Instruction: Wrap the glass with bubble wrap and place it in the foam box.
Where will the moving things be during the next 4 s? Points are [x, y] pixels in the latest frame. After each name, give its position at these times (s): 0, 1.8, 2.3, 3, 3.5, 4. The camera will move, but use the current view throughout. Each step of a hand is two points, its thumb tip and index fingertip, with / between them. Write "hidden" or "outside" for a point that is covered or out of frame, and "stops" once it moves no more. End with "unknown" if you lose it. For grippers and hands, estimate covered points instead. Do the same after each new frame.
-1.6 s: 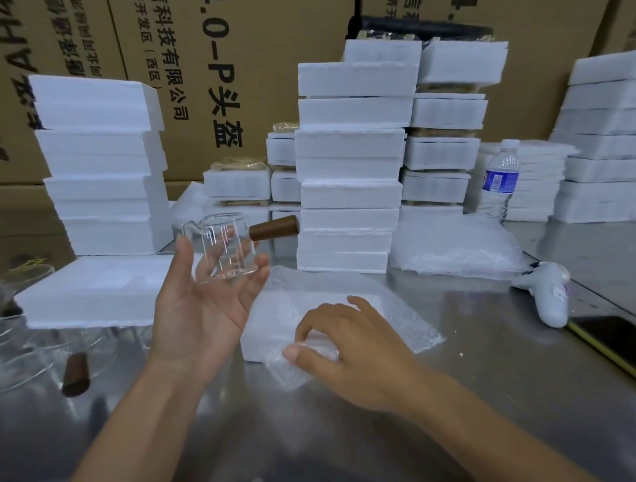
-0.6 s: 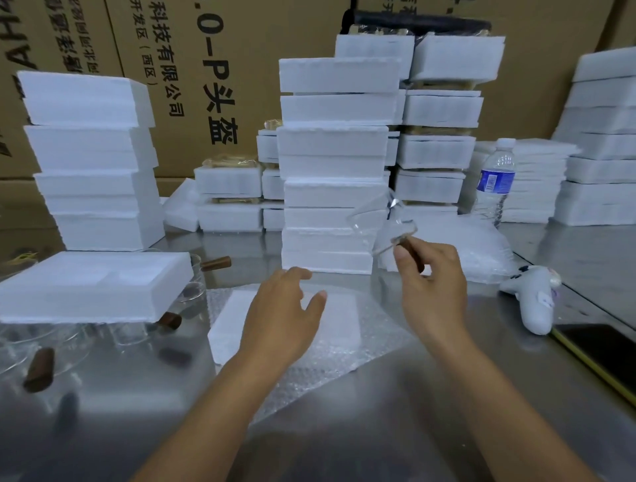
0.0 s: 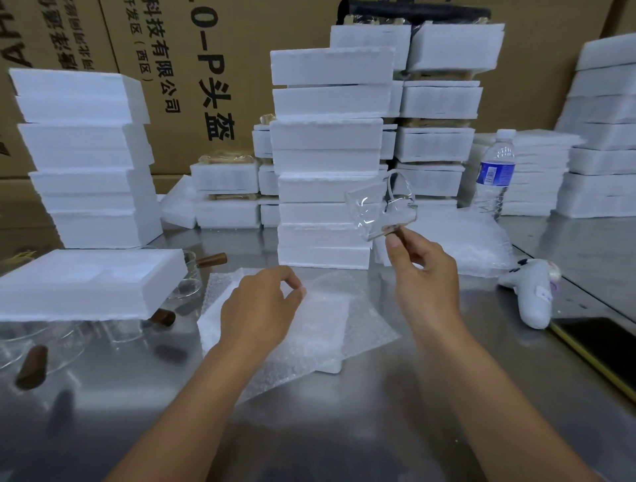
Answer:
glass cup with wooden handle: [382, 206] [325, 229] [305, 243] [268, 245] [251, 254] [300, 269]
bubble wrap bag: [298, 326] [304, 268] [310, 282] [281, 261] [266, 232] [306, 257]
left hand: [302, 282]/[301, 289] [302, 223]/[256, 173] [283, 235]/[295, 225] [257, 238]/[271, 223] [248, 243]/[256, 225] [303, 297]/[311, 237]
right hand: [388, 233]/[386, 224] [315, 284]/[317, 290] [325, 283]/[320, 288] [389, 225]/[366, 236] [336, 262]/[337, 263] [379, 232]/[373, 230]

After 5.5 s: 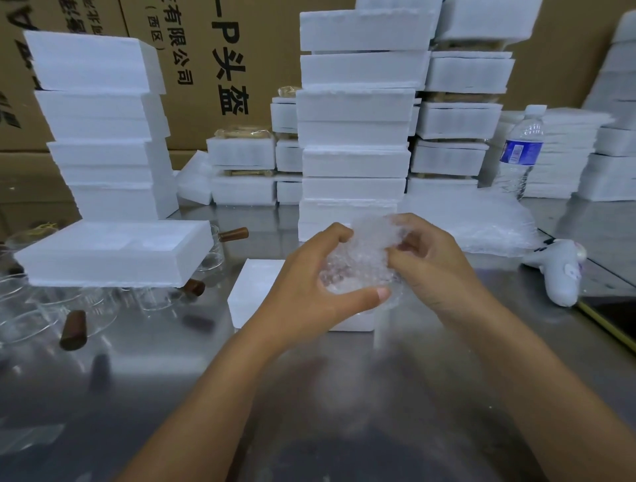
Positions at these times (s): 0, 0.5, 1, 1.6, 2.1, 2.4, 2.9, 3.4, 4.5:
glass cup with wooden handle: [356, 266] [352, 270] [328, 242] [280, 253] [277, 272] [279, 272] [279, 270] [279, 270] hidden
bubble wrap bag: [363, 261] [355, 268] [340, 242] [293, 253] [290, 271] [291, 271] [291, 269] [291, 269] hidden
white foam box lid: [116, 251] [116, 251] [116, 251] [116, 251] [116, 251] [116, 251] [88, 261] [222, 178] [310, 245]
left hand: [393, 289]/[369, 241] [383, 301]/[358, 209] [357, 266]/[331, 197] [282, 273]/[285, 212] [239, 256]/[259, 229] [238, 248]/[263, 239] [191, 272]/[167, 231] [235, 196]/[240, 159] [259, 223]/[257, 224]
right hand: [376, 252]/[368, 225] [358, 254]/[365, 250] [392, 210]/[391, 201] [341, 257]/[332, 238] [330, 275]/[323, 251] [331, 275]/[321, 255] [340, 268]/[344, 242] [341, 265]/[347, 240] [369, 235]/[373, 236]

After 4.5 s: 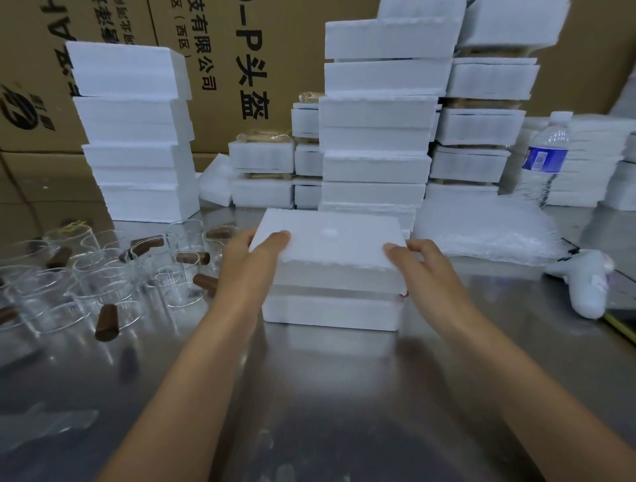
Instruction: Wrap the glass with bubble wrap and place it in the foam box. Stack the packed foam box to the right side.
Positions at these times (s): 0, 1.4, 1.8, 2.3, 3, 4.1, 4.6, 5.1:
white foam box base: [333, 306] [360, 274] [368, 265] stops
white foam box lid: [330, 248] [370, 240] [376, 229] stops
left hand: [282, 226]/[280, 227] [322, 260]/[306, 244] [315, 295]/[315, 304] unknown
right hand: [390, 240]/[393, 241] [369, 263]/[368, 223] [361, 252]/[381, 204] unknown

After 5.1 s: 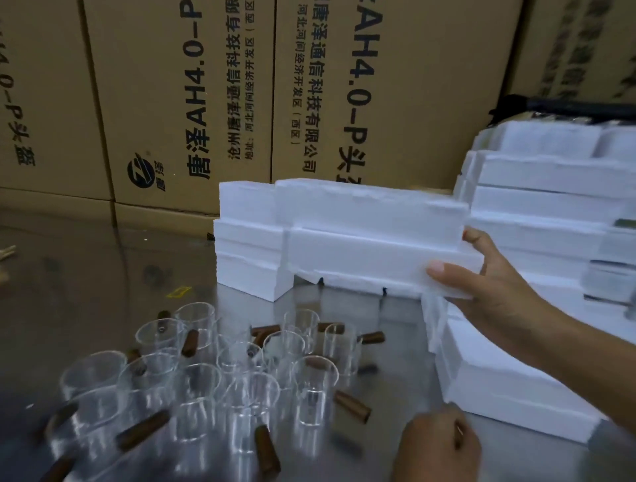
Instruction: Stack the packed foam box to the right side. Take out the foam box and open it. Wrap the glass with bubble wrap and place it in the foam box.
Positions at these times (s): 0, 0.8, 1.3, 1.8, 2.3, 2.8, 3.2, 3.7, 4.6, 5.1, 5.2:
white foam box lid: hidden [545, 407] [528, 440] [366, 289] [296, 316] [279, 326] [277, 338] [290, 345] stops
glass cup with wooden handle: [314, 391] [314, 391] [314, 391] [314, 391] [314, 391] [305, 376] [358, 351] [436, 354] [428, 343] [429, 350] [434, 353]

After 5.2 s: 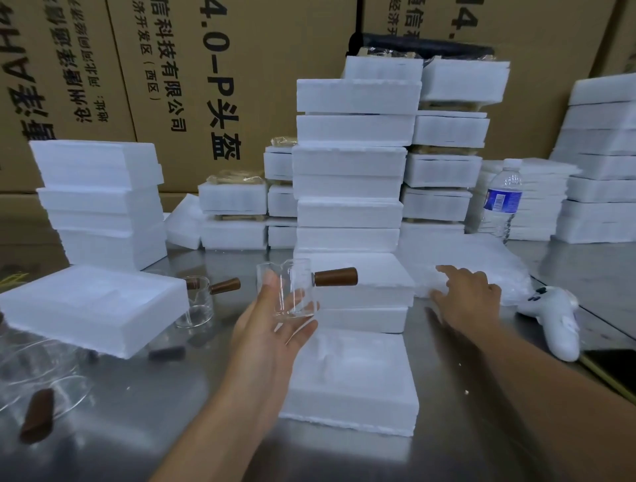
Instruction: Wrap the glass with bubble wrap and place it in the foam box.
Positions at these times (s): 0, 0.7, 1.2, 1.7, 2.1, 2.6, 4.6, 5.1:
glass cup with wooden handle: [288, 288] [279, 274] [252, 258] [294, 283] [348, 300] [440, 252] hidden [361, 301]
bubble wrap bag: [467, 263] [441, 245] [361, 316] [342, 315] [342, 315] [342, 315] [424, 329] [412, 348]
left hand: [272, 275]/[295, 273] [253, 259]/[290, 254] [215, 245]/[267, 240] [290, 283]/[298, 250] [377, 313]/[331, 257] [433, 342]/[405, 328] [426, 313]/[420, 320] [340, 264]/[344, 270]
right hand: [434, 284]/[439, 263] [463, 225]/[455, 232] [306, 327]/[300, 325] [356, 320]/[372, 263] [379, 316]/[371, 312] [441, 286]/[433, 274] unknown

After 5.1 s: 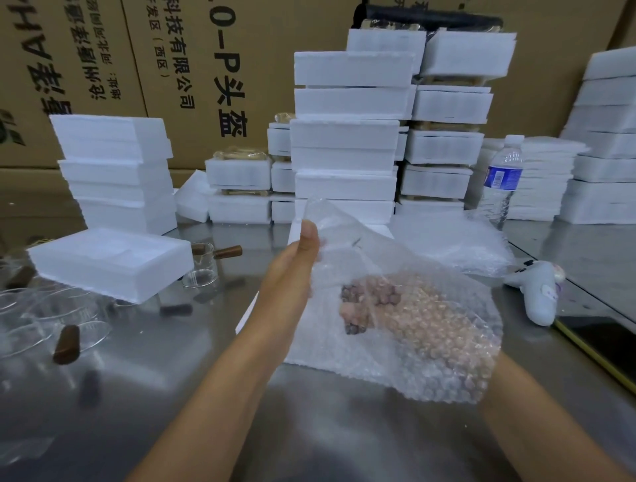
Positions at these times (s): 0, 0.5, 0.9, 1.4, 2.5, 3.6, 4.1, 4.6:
glass cup with wooden handle: [338, 253] [302, 254] [297, 245] [321, 242] [368, 290] [348, 292] [350, 289] [310, 262]
bubble wrap bag: [390, 303] [353, 255] [338, 215] [370, 210] [381, 269] [350, 282] [352, 285] [323, 261]
left hand: [316, 218]/[330, 232] [290, 226]/[316, 227] [290, 231]/[306, 222] [344, 247]/[314, 212] [394, 311]/[386, 241] [380, 307]/[353, 282] [383, 315]/[358, 250] [330, 275]/[314, 226]

